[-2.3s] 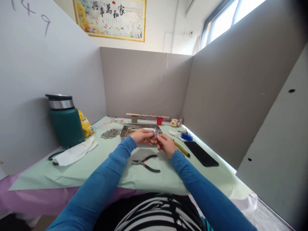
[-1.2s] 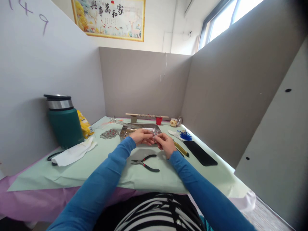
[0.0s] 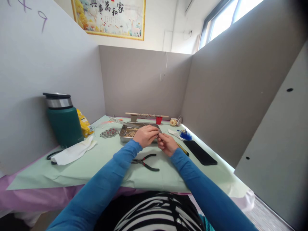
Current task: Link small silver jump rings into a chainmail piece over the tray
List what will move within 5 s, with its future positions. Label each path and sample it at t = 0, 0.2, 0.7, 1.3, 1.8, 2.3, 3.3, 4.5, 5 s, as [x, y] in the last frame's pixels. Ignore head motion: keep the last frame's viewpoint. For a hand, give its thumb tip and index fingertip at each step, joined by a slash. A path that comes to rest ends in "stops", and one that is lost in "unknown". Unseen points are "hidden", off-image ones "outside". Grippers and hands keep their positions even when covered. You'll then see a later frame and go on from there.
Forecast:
small silver chainmail piece: [159, 133] [158, 133] [158, 133] [156, 134] [154, 135] [153, 137] [155, 135] stops
left hand: [158, 136]/[162, 135] [157, 134]/[161, 133] [151, 125]/[152, 126] [155, 136]/[156, 135] [154, 138]/[154, 137] [152, 138]/[152, 139] [153, 136]/[154, 135] [156, 130]/[155, 132] [154, 129]/[152, 131]
right hand: [159, 134]/[161, 137] [159, 134]/[160, 137] [161, 132]/[161, 132] [157, 135]/[159, 135] [155, 138]/[157, 138] [154, 140]/[156, 139] [156, 138]/[157, 138] [156, 135]/[157, 136] [159, 133]/[159, 133]

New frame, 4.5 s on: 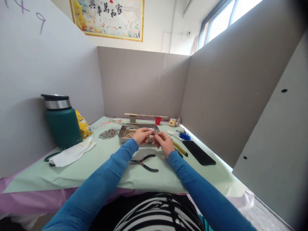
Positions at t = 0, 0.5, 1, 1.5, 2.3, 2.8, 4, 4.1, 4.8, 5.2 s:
left hand: [155, 131]/[154, 133] [153, 130]/[151, 132] [156, 136]/[154, 138] [155, 138]/[155, 140] [156, 139]/[155, 139] [156, 140]/[156, 139] [155, 141]/[154, 140] [155, 141]/[154, 140] [155, 144]/[153, 143] [155, 138]/[154, 137]
right hand: [155, 135]/[156, 137] [157, 134]/[158, 134] [157, 134]/[158, 135] [157, 135]/[158, 135] [156, 136]/[157, 139] [157, 136]/[156, 139] [156, 137]/[153, 137] [157, 137]/[154, 137] [154, 140]/[150, 140] [158, 137]/[155, 135]

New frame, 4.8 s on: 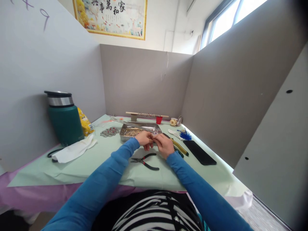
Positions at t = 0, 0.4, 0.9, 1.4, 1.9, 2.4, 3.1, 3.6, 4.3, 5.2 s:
left hand: [156, 143]/[154, 142] [156, 137]/[156, 136] [157, 139]/[155, 138] [154, 140]/[155, 139] [156, 135]/[155, 134] [157, 135]/[156, 133] [158, 136]/[157, 134] [156, 136]/[157, 134] [155, 136]/[153, 139] [153, 126]/[152, 129]
right hand: [155, 139]/[151, 139] [159, 136]/[157, 134] [159, 135]/[158, 134] [159, 135]/[158, 134] [158, 136]/[156, 134] [156, 135]/[155, 135] [157, 135]/[157, 137] [157, 135]/[157, 139] [157, 138]/[154, 136] [159, 135]/[159, 137]

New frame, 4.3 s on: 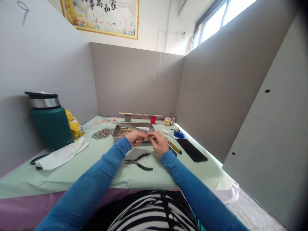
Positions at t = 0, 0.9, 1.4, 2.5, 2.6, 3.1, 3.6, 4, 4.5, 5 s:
left hand: [148, 136]/[146, 139] [146, 126]/[146, 130] [150, 136]/[149, 137] [151, 136]/[148, 138] [152, 136]/[148, 137] [154, 137]/[149, 138] [153, 139]/[150, 140] [153, 140]/[150, 141] [152, 133]/[149, 134] [152, 131]/[150, 132]

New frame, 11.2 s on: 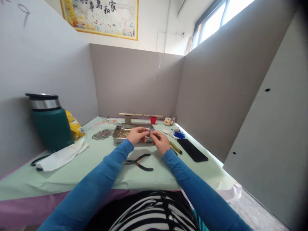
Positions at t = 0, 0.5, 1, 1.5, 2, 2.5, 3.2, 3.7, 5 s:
left hand: [150, 132]/[149, 132] [149, 133]/[149, 133] [150, 134]/[149, 133] [149, 132]/[148, 132] [148, 131]/[148, 129] [149, 133]/[151, 133] [150, 139]/[153, 138] [152, 138]/[152, 139] [150, 133]/[148, 134]

